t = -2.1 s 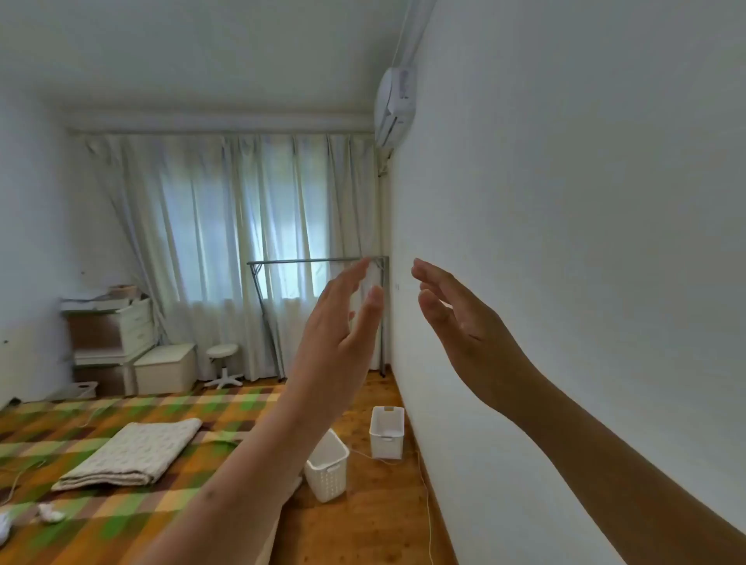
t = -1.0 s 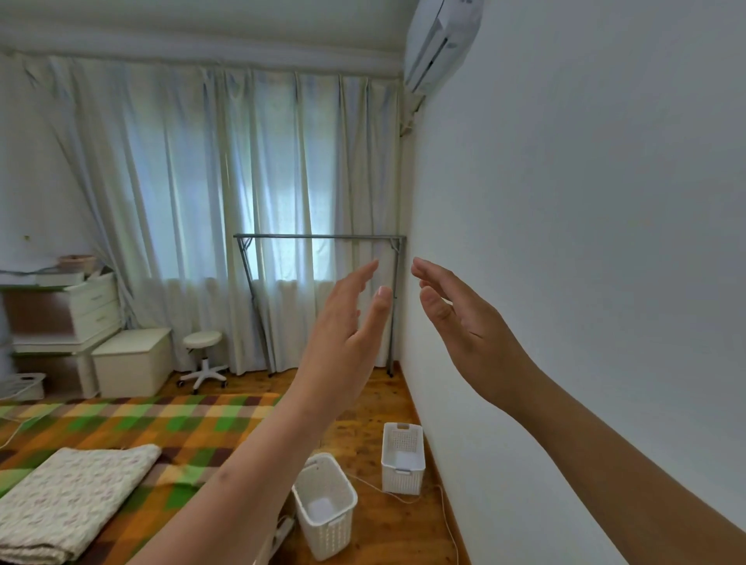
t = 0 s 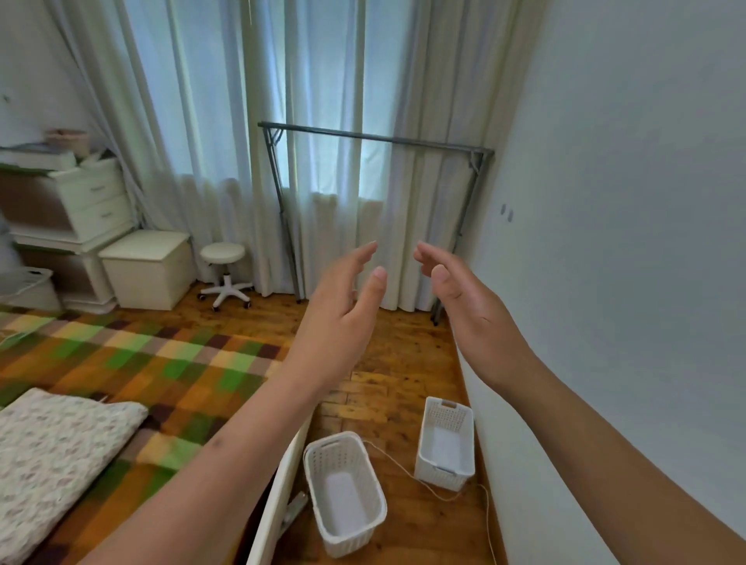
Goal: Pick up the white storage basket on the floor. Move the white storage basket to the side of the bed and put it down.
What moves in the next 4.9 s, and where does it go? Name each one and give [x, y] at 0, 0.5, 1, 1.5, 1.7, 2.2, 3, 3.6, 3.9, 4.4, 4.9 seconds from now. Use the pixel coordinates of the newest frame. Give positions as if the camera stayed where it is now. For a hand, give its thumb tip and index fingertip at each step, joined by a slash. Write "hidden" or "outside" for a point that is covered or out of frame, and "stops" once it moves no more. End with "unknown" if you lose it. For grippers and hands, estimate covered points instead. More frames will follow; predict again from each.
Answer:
white rounded basket with folding handles: [345, 492] [345, 492] [345, 492] [342, 489] [343, 492] [364, 447] [396, 287] [378, 246] [366, 224] [351, 209] [319, 186]
left hand: [382, 265]/[378, 234] [341, 339]/[340, 331] [336, 466]/[329, 465] [323, 494]/[316, 492] [318, 497]/[316, 496] [335, 442]/[336, 442] [366, 265]/[365, 264] [349, 221]/[350, 217] [336, 196]/[338, 192] [327, 181]/[327, 177] [301, 162]/[299, 160]
right hand: [438, 264]/[418, 236] [382, 325]/[373, 322] [374, 436]/[369, 437] [372, 477]/[381, 467] [374, 482]/[374, 481] [395, 432]/[394, 432] [436, 264]/[433, 266] [412, 221]/[411, 223] [396, 198]/[394, 200] [376, 180]/[374, 183] [343, 162]/[342, 166]

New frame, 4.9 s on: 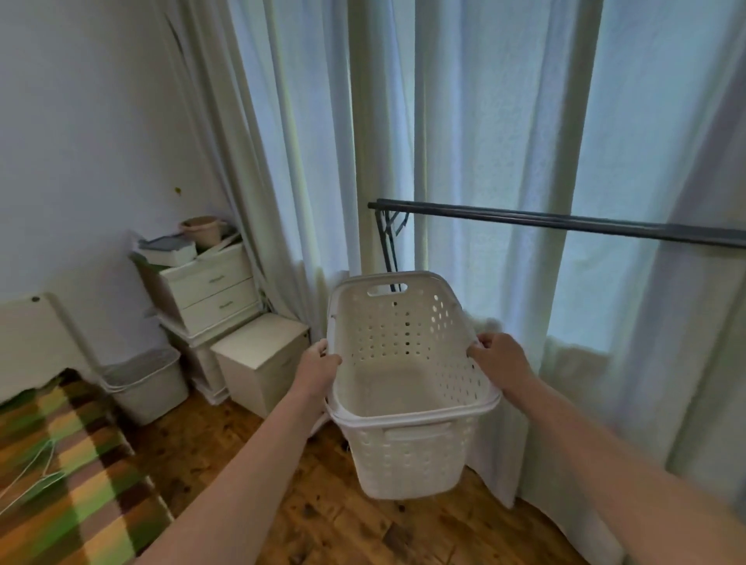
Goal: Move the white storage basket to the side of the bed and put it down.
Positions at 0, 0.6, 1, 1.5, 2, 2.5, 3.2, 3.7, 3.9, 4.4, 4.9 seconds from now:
white rounded basket with folding handles: [408, 382] [303, 298] [258, 279] [219, 265] [163, 275] [142, 277] [100, 277] [82, 278] [85, 277] [87, 283] [96, 298]
left hand: [337, 355]/[341, 343] [252, 295]/[254, 285] [212, 279]/[213, 271] [176, 275]/[171, 269] [120, 287]/[124, 288] [109, 287]/[105, 285] [67, 290]/[60, 293] [54, 301]/[52, 305] [51, 301]/[52, 305] [46, 309]/[47, 309] [54, 322]/[52, 324]
right hand: [470, 348]/[468, 353] [338, 273]/[337, 279] [286, 260]/[288, 265] [242, 252]/[244, 252] [190, 263]/[191, 264] [162, 270]/[167, 273] [128, 275]/[129, 279] [105, 287]/[108, 290] [108, 284]/[112, 288] [123, 274]/[135, 272] [137, 286]/[136, 289]

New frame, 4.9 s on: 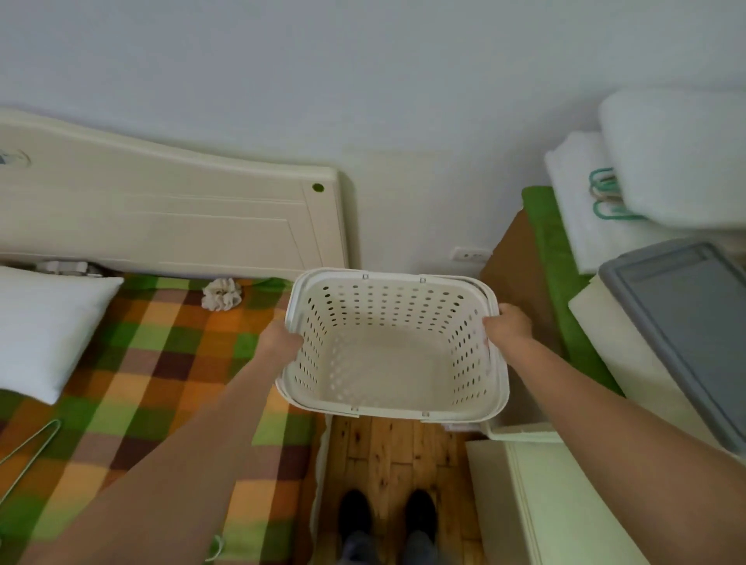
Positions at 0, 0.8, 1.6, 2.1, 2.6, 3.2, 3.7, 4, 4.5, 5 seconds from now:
white rounded basket with folding handles: [393, 345] [394, 409] [396, 406] [395, 405] [395, 405] hidden hidden hidden hidden hidden
left hand: [300, 339]/[298, 332] [347, 401]/[337, 405] [362, 400]/[343, 398] [379, 373]/[353, 363] [381, 282]/[351, 277] outside unknown
right hand: [490, 323]/[483, 321] [441, 397]/[445, 393] [433, 391]/[440, 387] [425, 371]/[439, 369] [416, 293]/[431, 290] outside unknown

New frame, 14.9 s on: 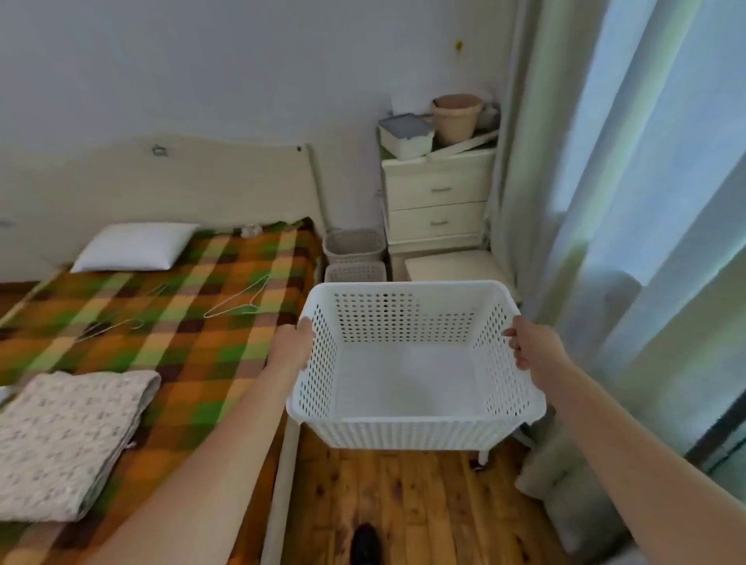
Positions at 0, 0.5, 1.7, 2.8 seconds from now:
white rectangular basket with gray grips: [416, 363] [351, 283] [337, 235] [355, 316]
left hand: [307, 319]/[314, 340] [267, 263]/[277, 276] [291, 234]/[295, 234] [325, 312]/[324, 316]
right hand: [517, 326]/[507, 341] [423, 252]/[415, 263] [382, 220]/[377, 223] [384, 308]/[385, 312]

